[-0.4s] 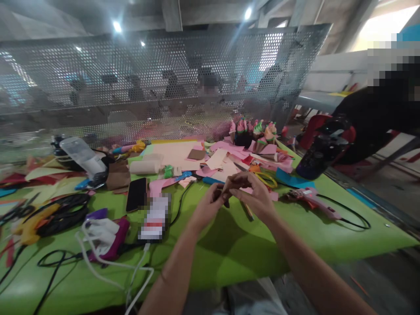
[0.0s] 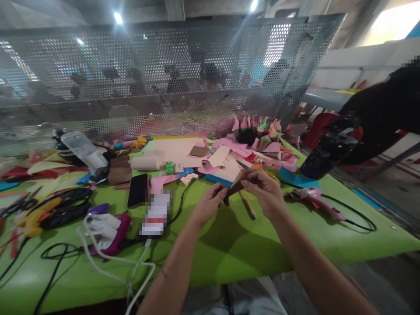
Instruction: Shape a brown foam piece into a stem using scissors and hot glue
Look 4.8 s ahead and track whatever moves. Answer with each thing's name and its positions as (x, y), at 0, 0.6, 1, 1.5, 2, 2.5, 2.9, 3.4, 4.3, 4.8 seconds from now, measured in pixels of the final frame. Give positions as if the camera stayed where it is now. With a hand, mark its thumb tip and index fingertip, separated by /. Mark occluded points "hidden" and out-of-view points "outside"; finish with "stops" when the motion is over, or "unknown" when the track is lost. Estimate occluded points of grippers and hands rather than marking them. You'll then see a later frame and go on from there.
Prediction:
brown foam piece: (234, 186) (237, 187) (237, 185) (237, 184) (227, 187) (223, 193) (231, 197) stops
left hand: (229, 189)/(229, 196) (232, 192)/(229, 198) (230, 191)/(230, 199) (230, 193)/(231, 195) (225, 184)/(229, 180) (223, 182)/(228, 184) (235, 188)/(237, 189) stops
right hand: (241, 182)/(245, 184) (244, 179)/(247, 182) (243, 179)/(248, 182) (247, 178)/(251, 182) (229, 193)/(228, 192) (236, 181)/(237, 180) (236, 184)/(234, 182) (237, 185)/(236, 184) (240, 184)/(237, 185) (241, 183)/(238, 185)

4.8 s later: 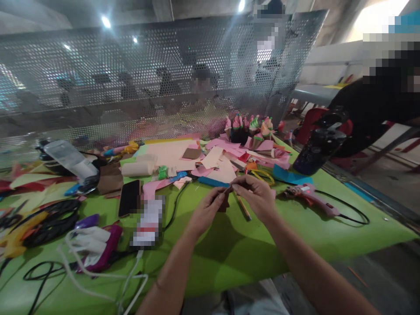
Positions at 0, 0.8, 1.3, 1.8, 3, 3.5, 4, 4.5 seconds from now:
brown foam piece: (225, 199) (225, 199) (225, 202) (224, 204) (220, 215) (221, 215) (222, 216) (223, 212)
left hand: (228, 194)/(230, 193) (228, 194)/(230, 192) (229, 194)/(230, 194) (230, 196)/(230, 194) (227, 195)/(230, 212) stops
right hand: (233, 186)/(230, 187) (233, 187)/(230, 187) (233, 188)/(231, 188) (233, 186)/(230, 186) (229, 197)/(227, 198) (229, 197)/(227, 198) (228, 197)/(228, 199) (230, 193)/(231, 196)

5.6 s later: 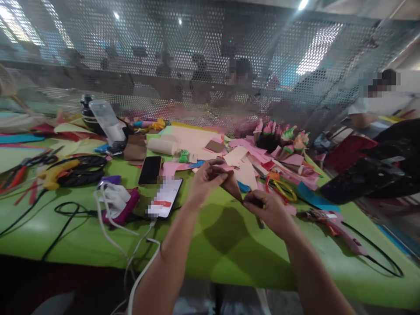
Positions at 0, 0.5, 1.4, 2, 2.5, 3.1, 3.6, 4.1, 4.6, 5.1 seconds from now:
brown foam piece: (232, 186) (240, 176) (238, 179) (239, 178) (248, 188) (256, 185) (266, 182) (257, 186) stops
left hand: (230, 175)/(223, 162) (233, 177)/(234, 172) (238, 184)/(237, 184) (249, 190)/(243, 188) (245, 201)/(247, 198) (247, 199)/(247, 200) (244, 192)/(244, 196) (251, 199)/(247, 199) (252, 192)/(246, 196) (248, 191)/(242, 195)
right hand: (243, 203)/(243, 205) (245, 197)/(246, 199) (238, 201)/(238, 203) (236, 200)/(238, 203) (246, 193)/(249, 190) (251, 191)/(256, 191) (262, 185)/(267, 189) (252, 189)/(253, 185) stops

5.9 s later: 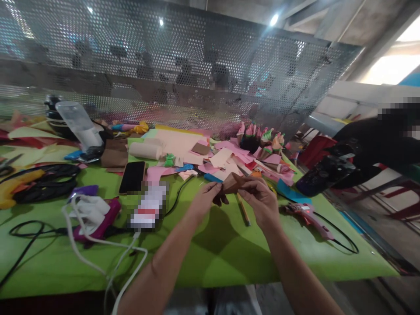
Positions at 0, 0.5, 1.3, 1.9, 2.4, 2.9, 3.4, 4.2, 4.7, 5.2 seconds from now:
brown foam piece: (232, 184) (234, 185) (235, 188) (234, 187) (233, 184) (235, 188) (234, 186) (240, 190) stops
left hand: (226, 182)/(226, 192) (230, 188)/(227, 189) (225, 195)/(230, 184) (232, 193)/(233, 190) (227, 183)/(226, 195) (238, 199)/(233, 192) (230, 186)/(233, 197) (234, 197)/(237, 196) (233, 195)/(233, 197) (236, 196)/(235, 193)
right hand: (239, 190)/(241, 189) (240, 191)/(243, 194) (239, 188)/(239, 190) (241, 186)/(242, 190) (239, 190)/(240, 190) (240, 190)/(241, 190) (239, 192)/(241, 192) (244, 188)/(245, 185) (246, 186)/(253, 183) (248, 185)/(253, 184)

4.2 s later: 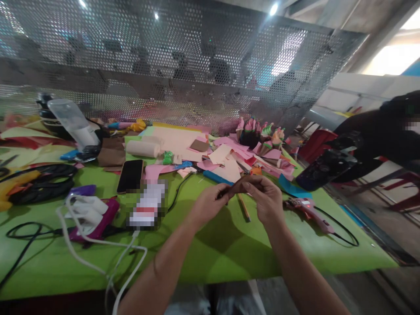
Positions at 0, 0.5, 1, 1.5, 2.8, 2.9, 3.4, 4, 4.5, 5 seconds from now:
brown foam piece: (239, 186) (239, 186) (242, 186) (243, 185) (239, 188) (239, 185) (243, 181) (239, 177) (240, 182) (243, 178)
left hand: (233, 193)/(236, 193) (232, 191)/(233, 193) (235, 193)/(235, 190) (235, 191)/(237, 189) (231, 191)/(231, 196) (229, 189)/(229, 195) (230, 187)/(230, 192) (227, 185)/(226, 192) (228, 187)/(227, 195) (220, 177)/(219, 187)
right hand: (243, 184)/(244, 182) (245, 182)/(252, 179) (247, 181)/(252, 180) (248, 180)/(250, 179) (242, 183)/(244, 182) (244, 182)/(246, 176) (234, 187)/(234, 183) (253, 176)/(250, 174) (240, 183)/(240, 179) (249, 182)/(250, 176)

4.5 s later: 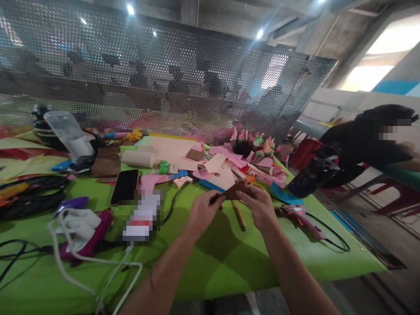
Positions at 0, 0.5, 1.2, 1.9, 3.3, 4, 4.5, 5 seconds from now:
brown foam piece: (235, 191) (238, 187) (229, 187) (235, 195) (230, 186) (230, 187) (236, 194) (239, 203)
left hand: (224, 196)/(223, 204) (216, 186)/(216, 196) (222, 190)/(216, 198) (228, 202)/(225, 206) (227, 196)/(222, 201) (230, 198)/(225, 202) (232, 204)/(229, 207) (232, 210)/(228, 215)
right hand: (235, 193)/(236, 188) (243, 191)/(245, 185) (233, 195)/(232, 187) (232, 193)/(233, 192) (232, 193)/(234, 195) (230, 194)/(236, 199) (226, 203)/(228, 198) (241, 185)/(243, 191)

